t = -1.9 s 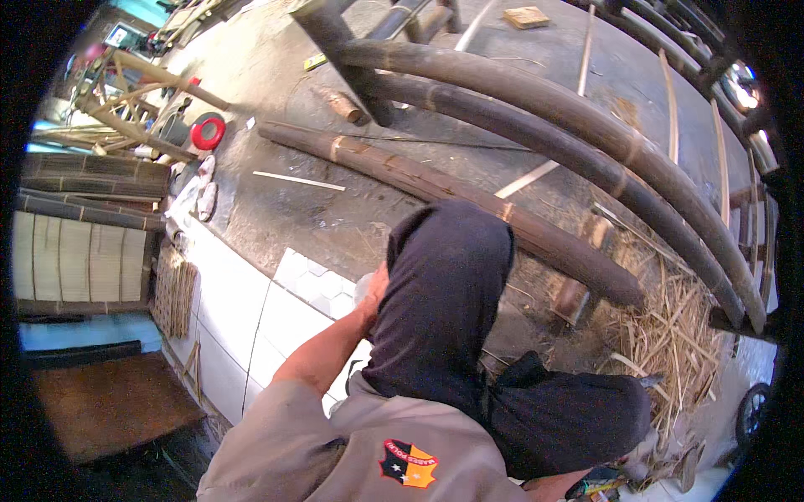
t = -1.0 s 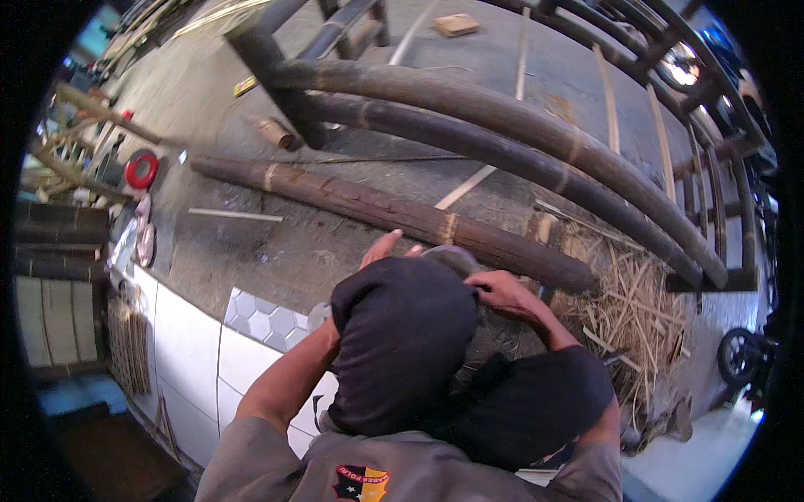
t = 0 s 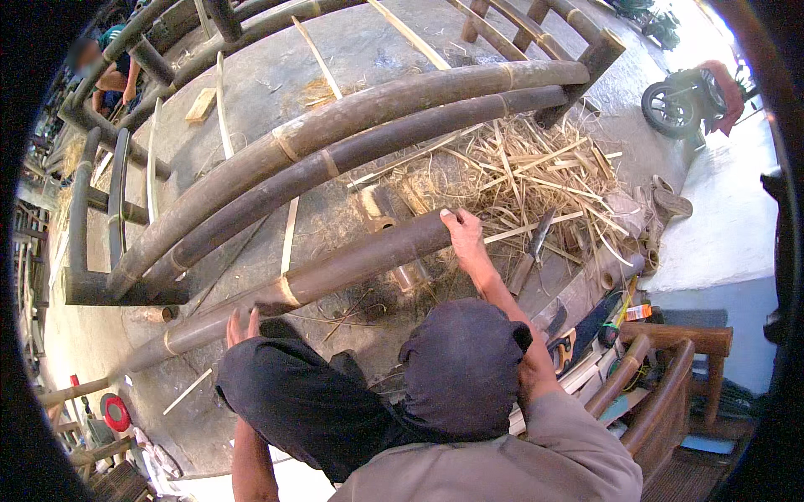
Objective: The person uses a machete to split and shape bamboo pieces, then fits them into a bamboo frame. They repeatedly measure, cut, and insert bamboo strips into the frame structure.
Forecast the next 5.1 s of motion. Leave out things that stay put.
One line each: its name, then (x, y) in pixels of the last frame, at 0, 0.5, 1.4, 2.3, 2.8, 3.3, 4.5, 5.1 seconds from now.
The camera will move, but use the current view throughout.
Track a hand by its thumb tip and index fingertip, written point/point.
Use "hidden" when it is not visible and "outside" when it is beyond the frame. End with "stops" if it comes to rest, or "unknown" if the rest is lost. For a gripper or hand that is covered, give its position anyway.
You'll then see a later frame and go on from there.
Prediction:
thick dark bamboo pole: (301, 285) (290, 272) hidden hidden hidden hidden hidden hidden
machete: (535, 245) (535, 245) (501, 224) (285, 236) (381, 291) (424, 222) hidden hidden
left hand: (271, 349)/(248, 319) (272, 306)/(250, 265) unknown
right hand: (442, 211)/(443, 221) (508, 238)/(522, 231) (497, 269)/(507, 272) (306, 247)/(311, 232) (436, 316)/(448, 279) (647, 323)/(605, 240) unknown

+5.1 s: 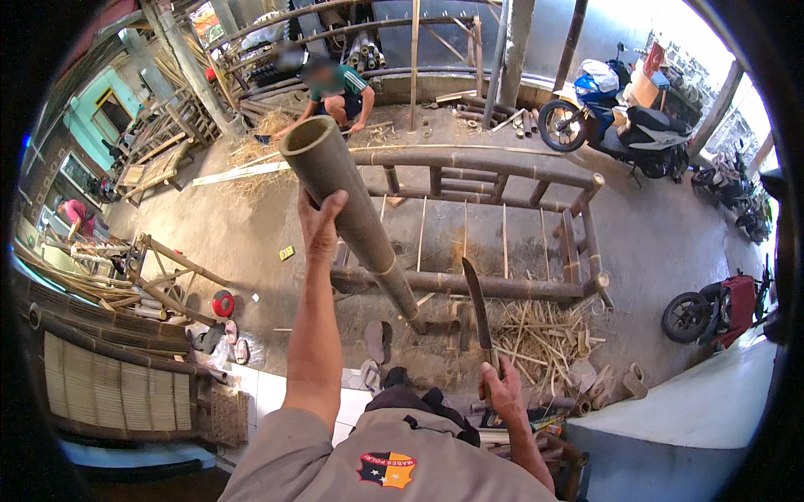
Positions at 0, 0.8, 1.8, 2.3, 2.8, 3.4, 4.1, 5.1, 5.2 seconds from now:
thick dark bamboo pole: (358, 226) (374, 215) (397, 215) (397, 223) (389, 222) (400, 226) (410, 225) (418, 226) (417, 227)
machete: (484, 324) (474, 297) (457, 263) (454, 240) (457, 253) (468, 264) (450, 242) (445, 251) (445, 247)
left hand: (344, 187)/(315, 167) (373, 167)/(319, 139) (375, 130)/(375, 123) (382, 154)/(365, 156) (376, 135)/(362, 118) (392, 137)/(386, 123) (387, 153)/(383, 139) (453, 124)/(444, 82) (475, 139)/(471, 96)
right hand: (485, 365)/(484, 364) (474, 350)/(477, 333) (460, 335)/(474, 304) (458, 322)/(478, 279) (462, 330)/(481, 290) (471, 336)/(487, 300) (459, 330)/(481, 284) (447, 335)/(480, 287) (448, 337)/(481, 289)

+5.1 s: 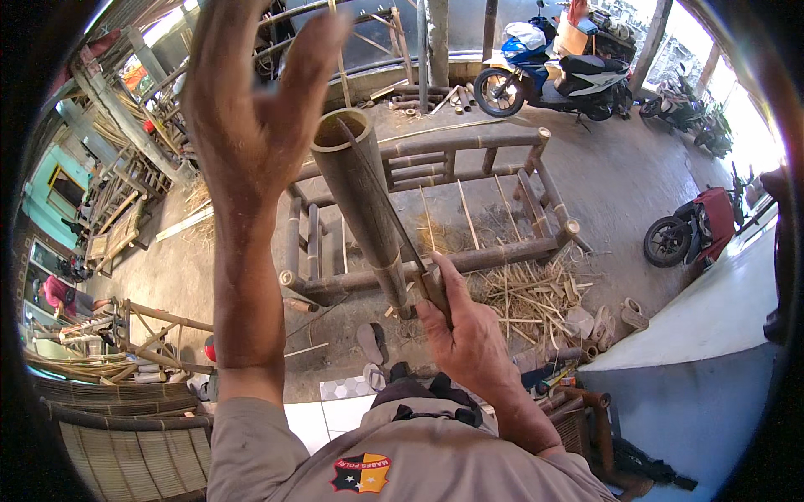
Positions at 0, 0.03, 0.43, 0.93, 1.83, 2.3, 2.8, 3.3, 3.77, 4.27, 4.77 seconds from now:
thick dark bamboo pole: (369, 213) (368, 214) (374, 238) (351, 212) (371, 202) (378, 196) (391, 223) (373, 232) (410, 232) (441, 280) (440, 255)
machete: (401, 230) (400, 227) (409, 245) (394, 284) (321, 244) (348, 254) (395, 273) (378, 282) (437, 277) (443, 271) (449, 265)
left hand: (373, 108)/(357, 73) (397, 117)/(385, 79) (452, 193)/(451, 175) (389, 269)/(374, 244) (319, 267)/(322, 259) (347, 284)/(350, 277) (364, 303)/(364, 274) (349, 310)/(357, 282) (330, 332)/(337, 326) (310, 325)/(306, 318) (314, 322)/(309, 319)
right hand: (424, 308)/(444, 255) (425, 310)/(445, 257) (436, 321)/(453, 270) (405, 325)/(416, 295) (436, 406)/(447, 411) (433, 411)/(444, 414) (403, 298)/(393, 294) (370, 304)/(374, 294) (420, 296)/(433, 290) (433, 312)/(479, 278) unknown

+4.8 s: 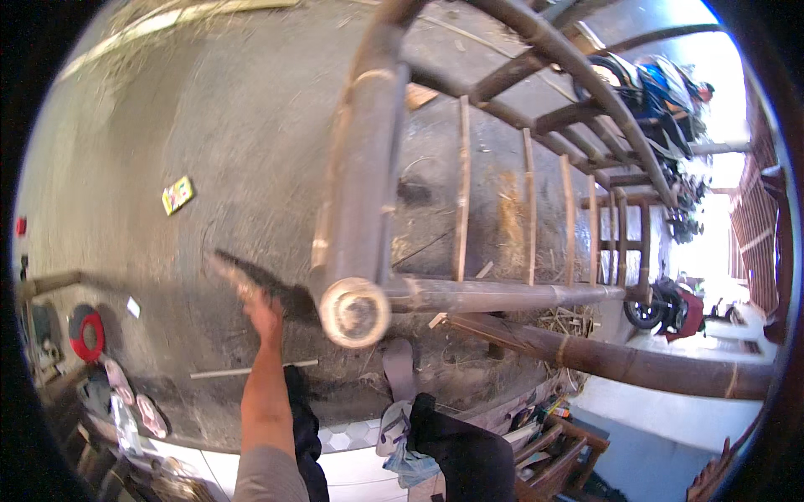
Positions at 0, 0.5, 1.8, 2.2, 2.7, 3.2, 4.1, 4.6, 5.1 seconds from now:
thick dark bamboo pole: (678, 363) (736, 364) hidden (748, 368) (748, 388) (749, 378) (735, 339) (732, 333) (713, 331)
machete: (721, 417) (725, 412) hidden (692, 461) (736, 415) (716, 440) (693, 406) (688, 400) (664, 395)
short wooden club: (244, 282) (381, 438) hidden hidden hidden hidden hidden hidden hidden
left hand: (275, 300)/(262, 289) (372, 432)/(372, 411) unknown

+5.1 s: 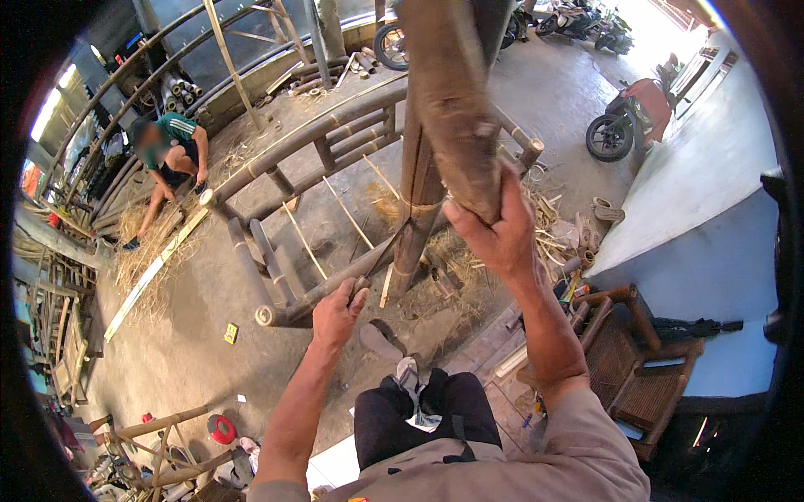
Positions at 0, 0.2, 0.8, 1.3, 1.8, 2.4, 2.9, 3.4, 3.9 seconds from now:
thick dark bamboo pole: (422, 169) (434, 155) (440, 159) (433, 145) (410, 228) (414, 219) (425, 215) (411, 216) (413, 223)
machete: (381, 257) (379, 262) (379, 270) (372, 271) (375, 235) (380, 248) (387, 261) (377, 271) (379, 280)
short wooden club: (455, 107) (400, 226) (398, 230) (399, 237) (447, 227) (403, 221) (403, 233) (396, 246) (396, 270)
left hand: (366, 292)/(355, 282) (364, 292)/(353, 281) (367, 292)/(358, 283) (359, 287)/(349, 281) (361, 258)/(352, 242) (366, 268)/(358, 252) (372, 281)/(364, 265) (366, 291)/(360, 276) (370, 298)/(364, 282)
right hand: (446, 220)/(471, 170) (418, 247)/(437, 216) (411, 260)/(430, 238) (408, 272)/(429, 251) (446, 242)/(455, 203) (413, 239)/(420, 202) (422, 252)/(423, 224) (411, 272)/(411, 244) (409, 275)/(412, 247)

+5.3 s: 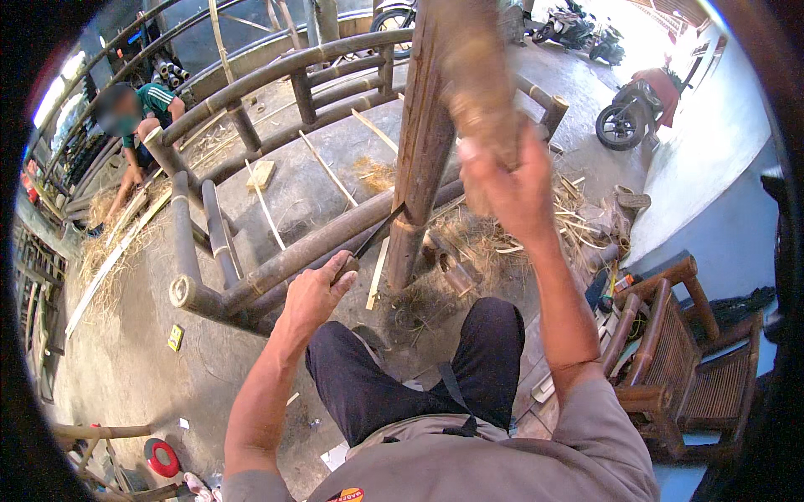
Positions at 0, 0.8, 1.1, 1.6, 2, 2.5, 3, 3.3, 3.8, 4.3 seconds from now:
thick dark bamboo pole: (423, 125) (429, 111) (420, 123) (418, 125) (427, 112) (419, 108) (413, 113) (410, 125) (404, 126) (386, 70)
machete: (371, 240) (366, 254) (370, 248) (374, 256) (372, 263) (373, 264) (372, 271) (372, 281) (375, 286) (371, 296)
short wooden club: (480, 94) (398, 210) (497, 135) (484, 119) (409, 165) (409, 171) (400, 178) (391, 247) (392, 248) (396, 265)
left hand: (354, 276)/(344, 254) (358, 283)/(349, 259) (355, 284)/(345, 263) (362, 291)/(353, 270) (361, 292)/(353, 274) (360, 296)/(351, 279) (361, 300)/(353, 282) (366, 304)/(357, 287) (370, 312)/(362, 298) (371, 315)/(364, 301)
right hand: (454, 179)/(467, 154) (423, 249)/(440, 231) (436, 235)/(448, 212) (442, 230)/(460, 202) (433, 244)/(447, 217) (433, 247)/(449, 224) (422, 258)/(437, 233) (421, 284)/(433, 263) (422, 287)/(436, 265) (418, 308)/(433, 293)

